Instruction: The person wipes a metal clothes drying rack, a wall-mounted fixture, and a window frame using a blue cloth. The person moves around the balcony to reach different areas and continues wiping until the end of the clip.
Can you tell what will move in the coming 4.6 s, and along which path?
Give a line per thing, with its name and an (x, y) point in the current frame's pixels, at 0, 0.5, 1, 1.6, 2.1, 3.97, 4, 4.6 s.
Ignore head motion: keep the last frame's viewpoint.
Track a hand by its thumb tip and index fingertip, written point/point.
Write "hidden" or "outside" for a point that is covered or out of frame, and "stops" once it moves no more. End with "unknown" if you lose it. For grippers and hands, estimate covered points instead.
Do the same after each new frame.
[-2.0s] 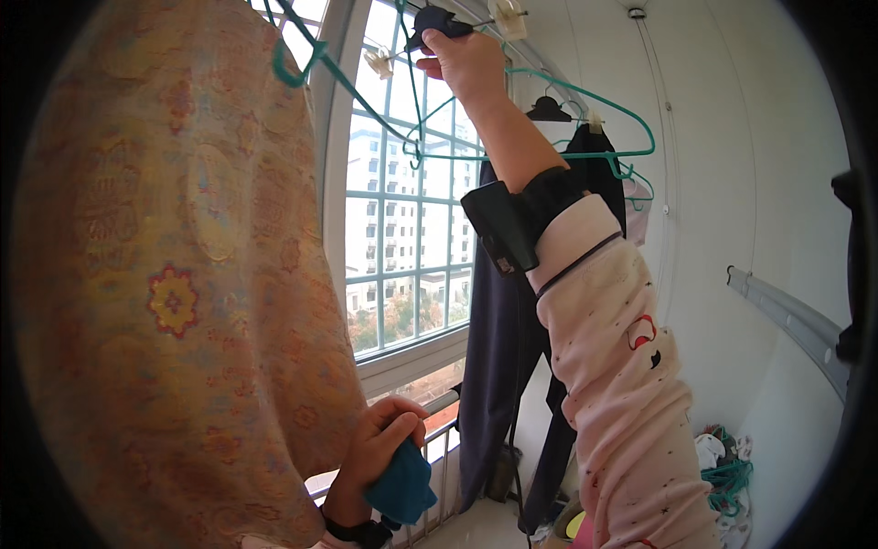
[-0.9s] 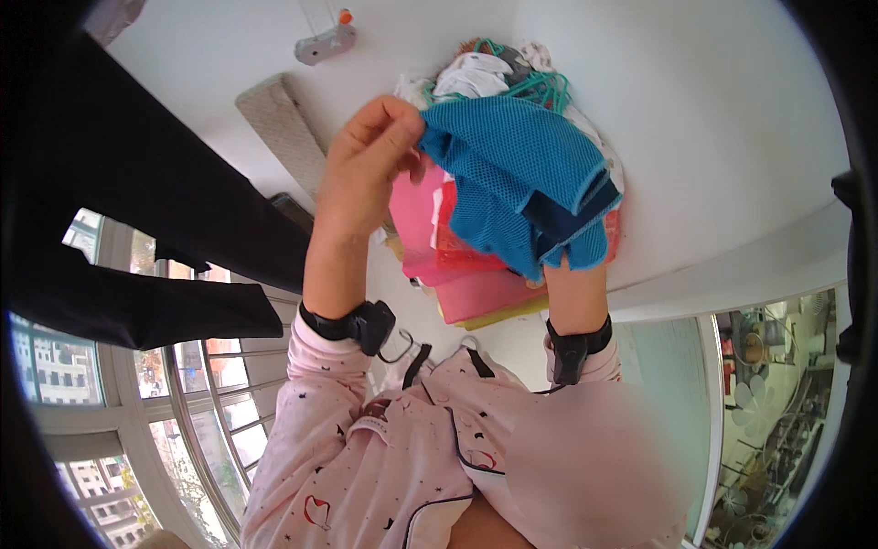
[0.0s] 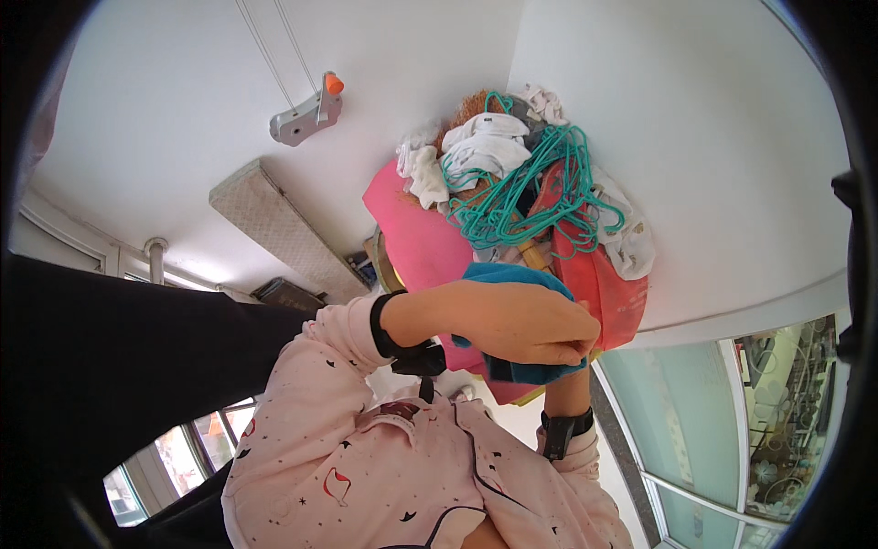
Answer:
blue cloth: (521, 291) (671, 331) hidden outside outside outside outside outside
left hand: (574, 363)/(571, 354) outside outside outside outside outside outside outside
right hand: (590, 291)/(550, 265) (703, 343)/(697, 291) unknown

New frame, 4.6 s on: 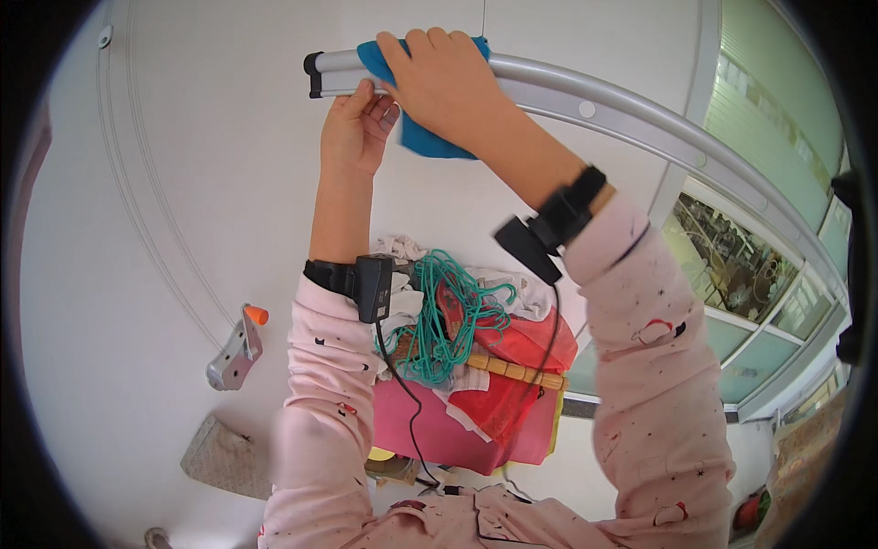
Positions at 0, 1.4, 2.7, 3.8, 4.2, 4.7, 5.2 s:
blue cloth: (423, 117) (413, 136) (392, 150) (471, 98) (460, 122) (475, 122) (698, 180)
left hand: (364, 81)/(378, 75) (318, 91)/(334, 95) (298, 93)/(312, 99) (362, 85)/(369, 87) (356, 86)/(365, 87) (349, 88)/(358, 88) (341, 90)/(348, 88)
right hand: (396, 82)/(398, 52) (458, 100)/(438, 96) (450, 71)/(422, 71) (436, 47)/(462, 37) (435, 76)/(456, 52) (435, 108)/(459, 59) (679, 164)/(684, 129)

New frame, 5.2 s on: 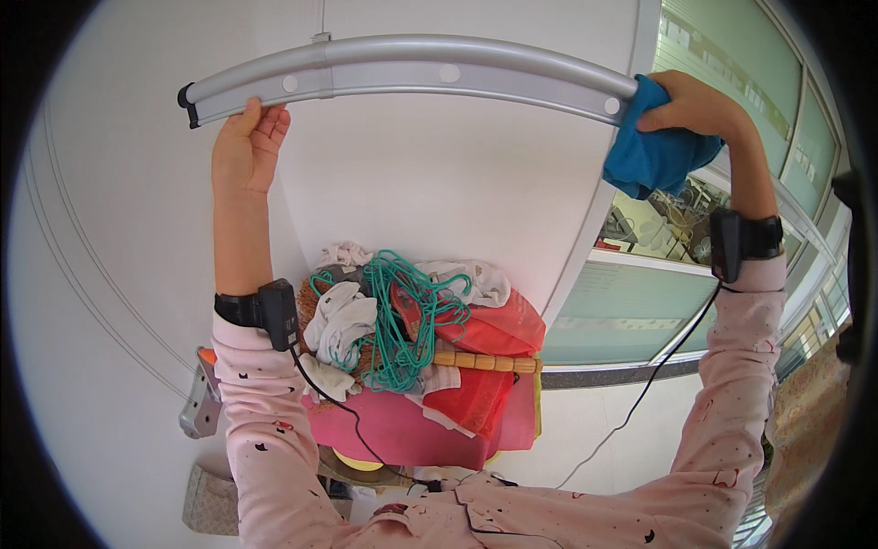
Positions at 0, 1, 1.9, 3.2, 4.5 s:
blue cloth: (656, 145) (635, 144) (546, 109) (756, 206) (495, 101)
left hand: (251, 101)/(259, 98) (230, 108)/(238, 103) (304, 84)/(311, 83) (260, 92)/(268, 87) (274, 85)/(282, 81)
right hand: (635, 131)/(634, 92) (607, 120)/(597, 67) (500, 99)/(498, 30) (745, 192)/(735, 138) (454, 81)/(451, 40)

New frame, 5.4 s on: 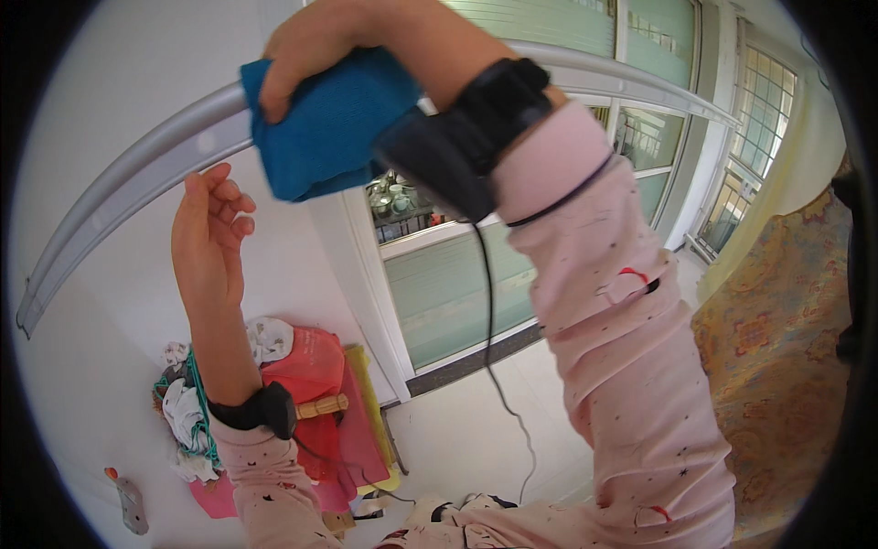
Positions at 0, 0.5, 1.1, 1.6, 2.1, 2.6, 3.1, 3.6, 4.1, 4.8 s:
blue cloth: (327, 126) (375, 124) (607, 103) (652, 111) (664, 114) (642, 115) (665, 114) (684, 123) (712, 129) (704, 132)
left hand: (192, 182)/(225, 172) (209, 150)/(232, 175) (176, 175)/(191, 185) (159, 201)/(178, 194) (609, 85)/(607, 95) (613, 90)/(613, 100) (597, 91)/(598, 98) (507, 95)/(508, 95) (495, 91)/(486, 89) (689, 125)/(684, 115)
right hand: (274, 133)/(284, 93) (331, 118)/(323, 71) (599, 90)/(574, 80) (646, 97)/(627, 86) (665, 105)/(650, 99) (637, 100)/(619, 82) (663, 104)/(649, 96) (681, 112)/(669, 103) (710, 122)/(699, 111) (710, 127)/(699, 114)

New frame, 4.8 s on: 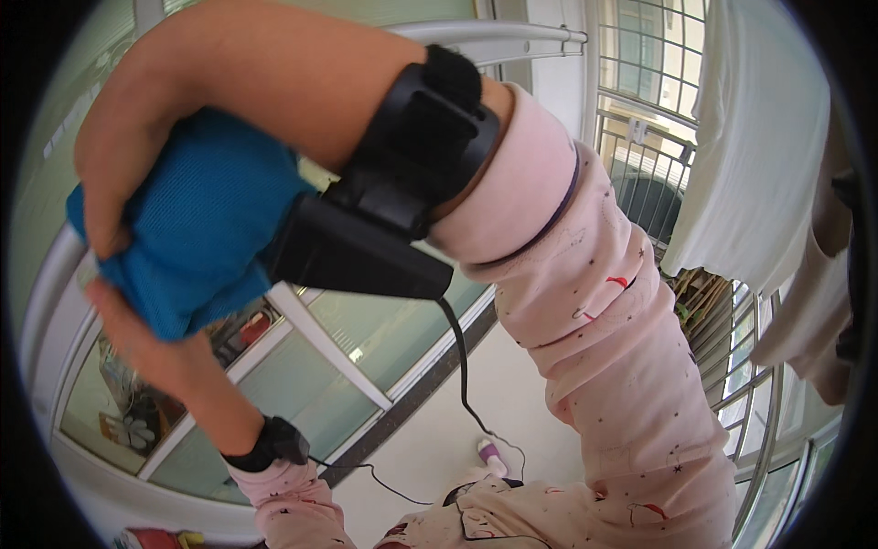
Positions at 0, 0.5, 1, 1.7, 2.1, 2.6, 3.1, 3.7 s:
blue cloth: (199, 222) (453, 96) (569, 65) (552, 71) (548, 33) (554, 24) (540, 46) (535, 84)
left hand: (125, 283)/(104, 268) (81, 309)/(108, 318) (87, 318)/(109, 337) (507, 43)/(494, 43) (484, 45)/(488, 56) stops
right hand: (131, 247)/(139, 197) (411, 76)/(367, 63) (562, 53)/(533, 29) (545, 51)/(528, 43) (558, 64)/(556, 50) (561, 25)/(560, 14) (542, 55)/(541, 36) (547, 69)/(537, 64)

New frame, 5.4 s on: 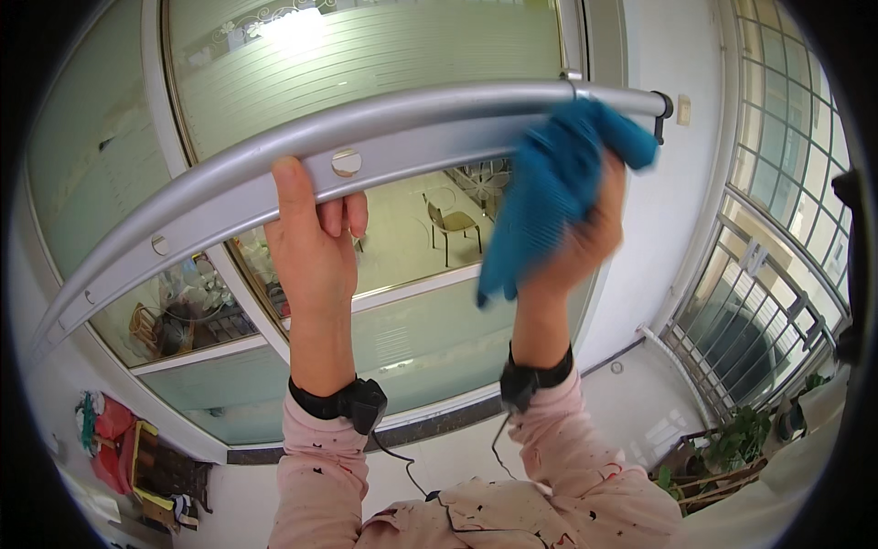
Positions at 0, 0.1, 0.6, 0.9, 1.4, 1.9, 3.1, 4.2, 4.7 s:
blue cloth: (556, 185) (475, 121) (513, 158) (594, 92) (560, 137) (550, 153) (616, 146) (613, 211) (562, 186)
left hand: (280, 159)/(326, 179) (280, 158)/(326, 182) (287, 155)/(334, 168) (277, 162)/(321, 174) (253, 173)/(300, 174) (238, 181)/(285, 178) (218, 192)/(270, 190) (230, 200)/(278, 195) (222, 195)/(268, 179)
right hand: (535, 163)/(556, 130) (464, 178)/(469, 118) (537, 138)/(547, 99) (574, 107)/(575, 68) (555, 75)/(564, 82) (531, 107)/(531, 69) (638, 98)/(621, 83) (645, 157)/(616, 145) (610, 137)/(579, 127)

